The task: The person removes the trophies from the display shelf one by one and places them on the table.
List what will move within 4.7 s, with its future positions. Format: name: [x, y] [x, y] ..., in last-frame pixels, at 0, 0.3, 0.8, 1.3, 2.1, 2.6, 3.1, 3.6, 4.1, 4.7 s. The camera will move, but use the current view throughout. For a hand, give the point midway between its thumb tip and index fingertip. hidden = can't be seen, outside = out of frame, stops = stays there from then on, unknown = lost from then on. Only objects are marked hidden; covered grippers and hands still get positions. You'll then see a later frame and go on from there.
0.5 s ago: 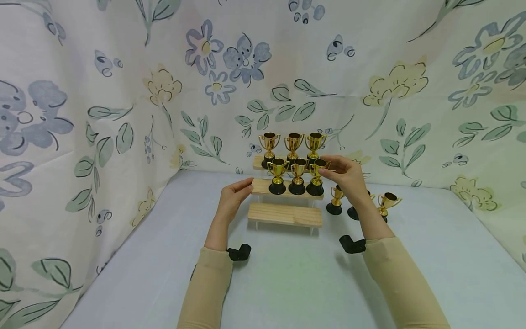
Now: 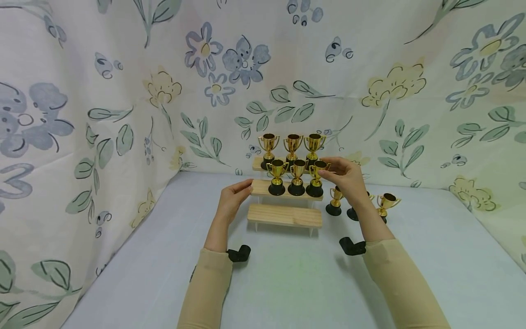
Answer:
small gold trophy: [316, 178] [318, 178] [323, 181] [330, 183] [340, 188] [344, 191] [339, 202] [336, 210] stops
right hand: [320, 165] [322, 165] [328, 168] [335, 171] [347, 179] [352, 183] [345, 192] [342, 199] [341, 203] [341, 204]

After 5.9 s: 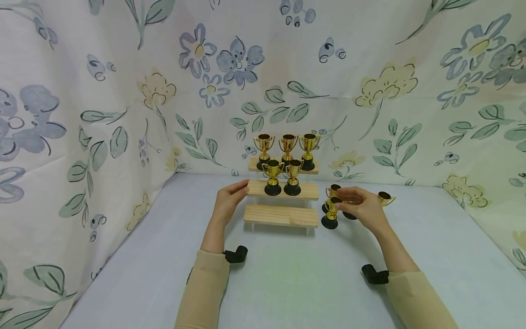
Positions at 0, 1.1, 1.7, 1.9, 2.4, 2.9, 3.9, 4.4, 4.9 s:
small rose-gold trophy: [293, 177] [293, 177] [293, 177] [293, 177] [293, 178] [294, 177] [312, 176] [326, 178] [336, 182]
right hand: [337, 198] [312, 170] [301, 162] [299, 162] [295, 164] [297, 165] [316, 164] [332, 166] [343, 171]

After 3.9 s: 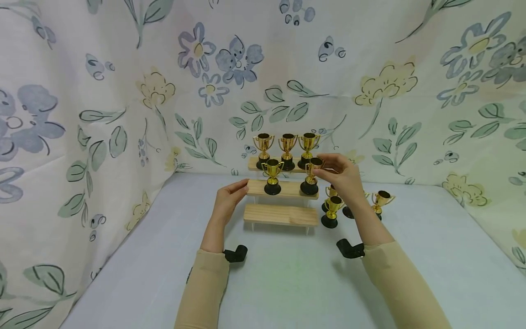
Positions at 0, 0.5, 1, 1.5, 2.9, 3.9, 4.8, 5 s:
small rose-gold trophy: [311, 175] [326, 177] [335, 181] [349, 182] [361, 198] [356, 212] stops
right hand: [316, 163] [332, 165] [342, 170] [358, 172] [371, 189] [364, 203] stops

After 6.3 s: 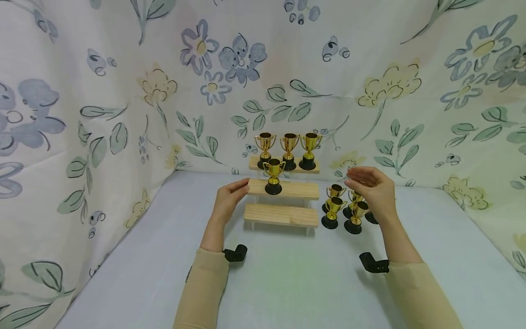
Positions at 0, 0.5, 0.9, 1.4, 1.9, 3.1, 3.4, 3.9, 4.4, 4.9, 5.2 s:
small gold trophy: [274, 176] [274, 176] [274, 176] [273, 176] [274, 176] [288, 176] [297, 178] [315, 179] [338, 177] [360, 182] [367, 184]
right hand: [350, 175] [310, 168] [288, 165] [277, 163] [273, 163] [290, 164] [300, 166] [321, 166] [346, 166] [368, 170] [377, 172]

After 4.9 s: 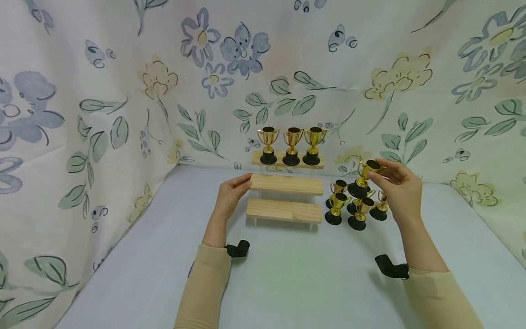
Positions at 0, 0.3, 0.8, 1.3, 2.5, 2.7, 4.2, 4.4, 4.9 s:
small gold trophy: [365, 178] [373, 180] [386, 181] [395, 184] [397, 202] [396, 205] [391, 216] stops
right hand: [375, 166] [384, 168] [395, 170] [408, 173] [407, 192] [406, 196] [398, 208] stops

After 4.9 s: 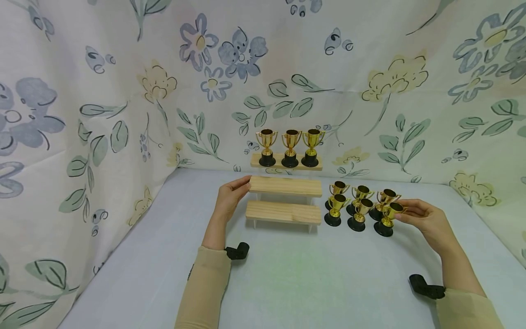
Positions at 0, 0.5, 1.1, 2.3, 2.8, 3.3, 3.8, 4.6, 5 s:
small gold trophy: [311, 147] [311, 147] [311, 147] [311, 147] [312, 148] [313, 149] [321, 149] [338, 162] [340, 174]
right hand: [397, 210] [398, 210] [418, 168] [313, 133] [313, 133] [314, 134] [323, 134] [344, 147] [348, 161]

